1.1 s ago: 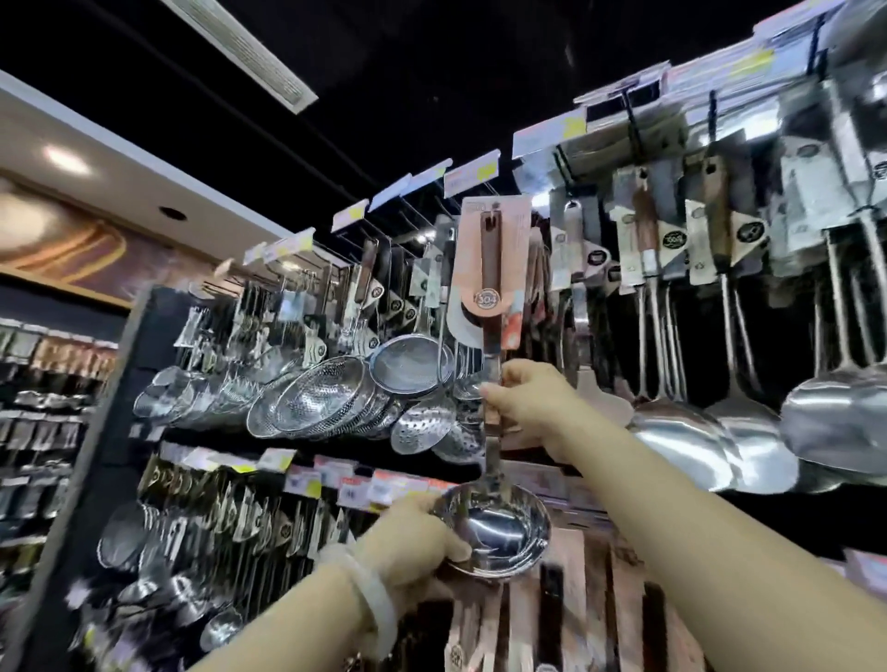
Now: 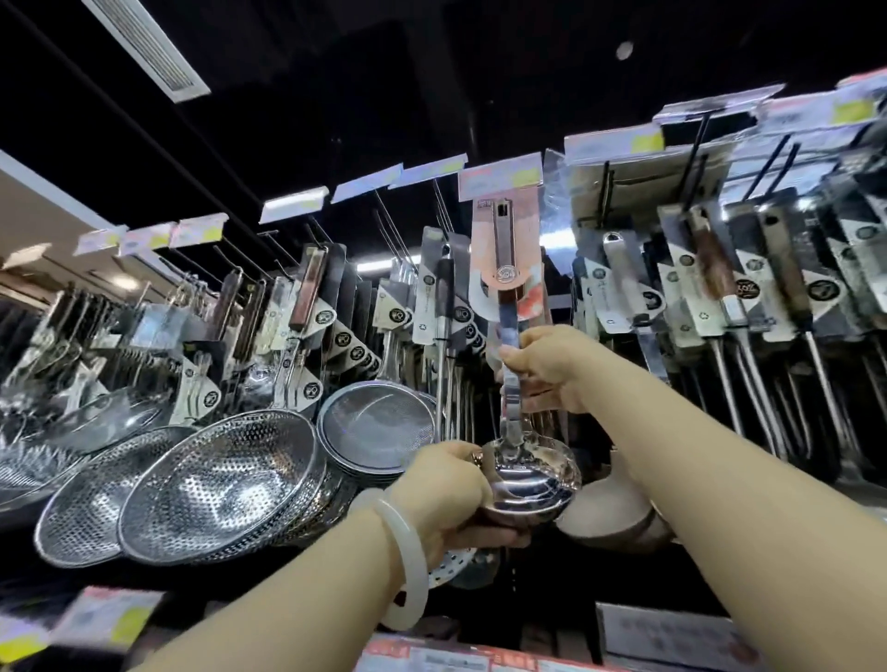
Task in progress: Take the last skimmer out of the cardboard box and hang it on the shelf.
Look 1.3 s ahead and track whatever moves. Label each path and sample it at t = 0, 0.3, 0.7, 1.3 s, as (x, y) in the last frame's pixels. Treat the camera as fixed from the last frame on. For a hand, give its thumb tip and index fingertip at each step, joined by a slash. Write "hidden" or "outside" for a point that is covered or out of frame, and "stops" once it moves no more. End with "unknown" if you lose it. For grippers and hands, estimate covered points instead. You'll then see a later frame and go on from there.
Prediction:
steel ladle with pink card label: (510, 360) (518, 367) (516, 383) (520, 380)
left hand: (484, 510)/(500, 458) (492, 514)/(513, 484) (493, 523)/(498, 472) (517, 460)/(475, 436)
right hand: (496, 351)/(497, 356) (504, 360)/(505, 364) (503, 378)/(512, 396) (508, 392)/(530, 365)

